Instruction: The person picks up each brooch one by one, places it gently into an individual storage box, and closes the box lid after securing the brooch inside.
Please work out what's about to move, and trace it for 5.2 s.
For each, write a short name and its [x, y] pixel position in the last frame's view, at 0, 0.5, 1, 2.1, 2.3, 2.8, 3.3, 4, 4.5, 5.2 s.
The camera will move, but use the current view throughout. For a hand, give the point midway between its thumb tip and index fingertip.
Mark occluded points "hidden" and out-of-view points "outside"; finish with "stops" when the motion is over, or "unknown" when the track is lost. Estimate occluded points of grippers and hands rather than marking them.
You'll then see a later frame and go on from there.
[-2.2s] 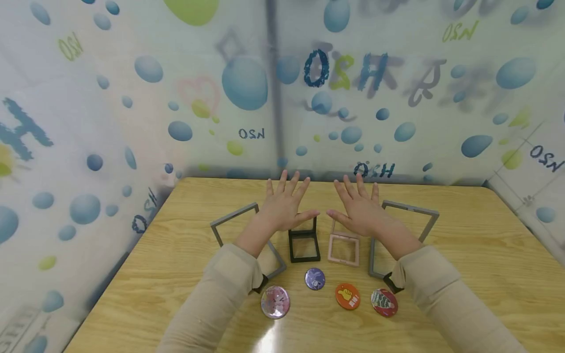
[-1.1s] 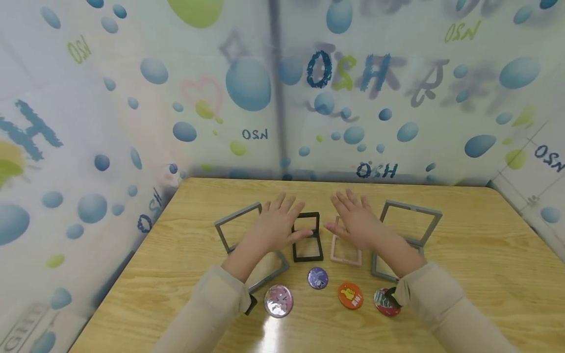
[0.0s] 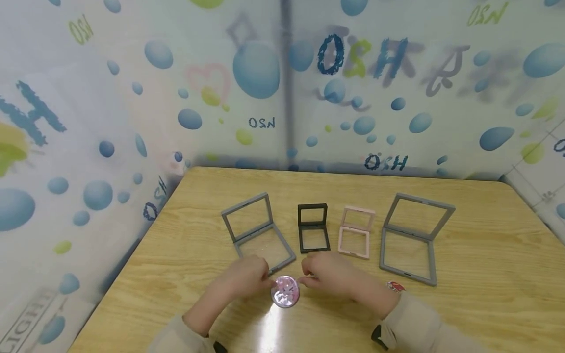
pink round brooch: [285, 291] [285, 291] [285, 291] [273, 265] [268, 256] [264, 247] stops
left hand: [264, 287] [265, 297] [267, 297] [257, 265] [252, 255] [249, 245] [251, 245] [252, 248] [252, 249] [232, 251]
right hand: [301, 280] [294, 292] [293, 291] [283, 266] [279, 256] [273, 248] [271, 252] [272, 254] [271, 256] [282, 259]

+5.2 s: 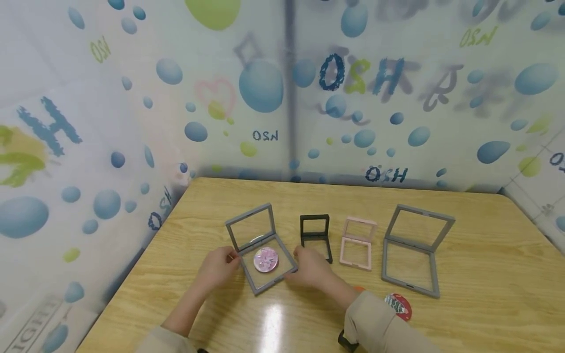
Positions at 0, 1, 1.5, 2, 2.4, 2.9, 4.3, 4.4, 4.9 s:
large gray hinged display box: [261, 248] [263, 252] [267, 260] stops
left hand: [235, 260] [237, 237] [248, 257] [255, 275] [257, 277] [257, 262] [257, 267] [257, 268] [280, 262]
right hand: [285, 268] [285, 271] [286, 270] [285, 271] [285, 271] [285, 271] [286, 272] [288, 271] [311, 264]

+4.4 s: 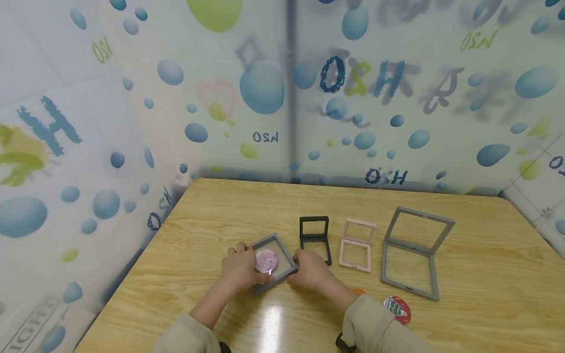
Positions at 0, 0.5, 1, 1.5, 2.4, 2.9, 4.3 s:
purple round brooch: hidden [326, 283] [326, 283] [326, 282] [316, 263] [315, 248] [317, 250]
left hand: [257, 269] [279, 263] [309, 277] [312, 286] [304, 262] [303, 248] [302, 251]
right hand: [287, 273] [311, 266] [329, 278] [329, 282] [319, 264] [318, 252] [320, 253]

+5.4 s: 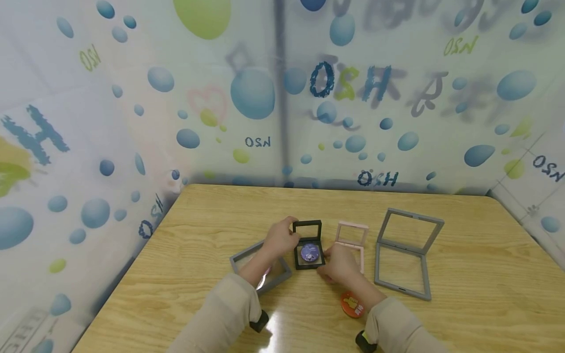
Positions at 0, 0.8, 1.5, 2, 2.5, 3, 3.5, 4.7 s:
left hand: [293, 227] [295, 228] [296, 240] [298, 248] [300, 252] [301, 253] [302, 256] [326, 289]
right hand: [315, 269] [315, 264] [315, 264] [315, 267] [314, 269] [314, 269] [314, 269] [349, 293]

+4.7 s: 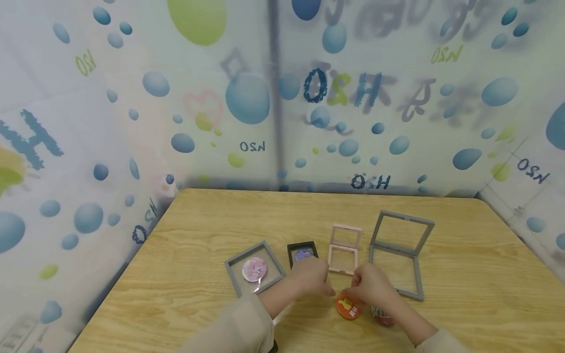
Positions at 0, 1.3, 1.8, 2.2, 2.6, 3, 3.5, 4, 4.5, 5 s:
orange round brooch: [349, 305] [347, 284] [345, 263] [345, 257] stops
left hand: [322, 291] [331, 282] [332, 258] [331, 253] [330, 258] [331, 261] [332, 262] [330, 259] [331, 230] [335, 234]
right hand: [343, 294] [349, 287] [347, 265] [346, 259] [346, 261] [346, 263] [346, 263] [347, 262] [348, 270] [347, 273]

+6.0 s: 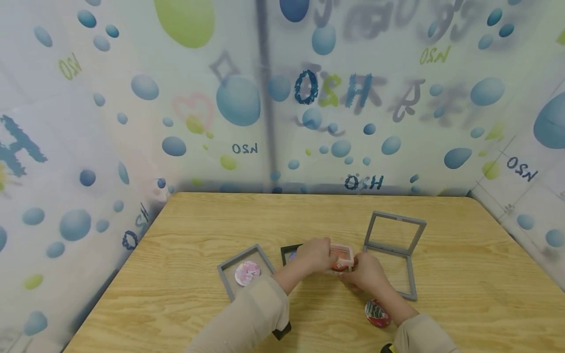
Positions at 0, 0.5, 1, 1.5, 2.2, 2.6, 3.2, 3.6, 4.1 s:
left hand: [328, 256] [330, 256] [332, 263] [331, 260] [331, 261] [330, 261] [331, 261] [344, 280] [363, 309]
right hand: [341, 275] [341, 275] [341, 274] [341, 274] [341, 274] [341, 274] [343, 274] [364, 288] [384, 316]

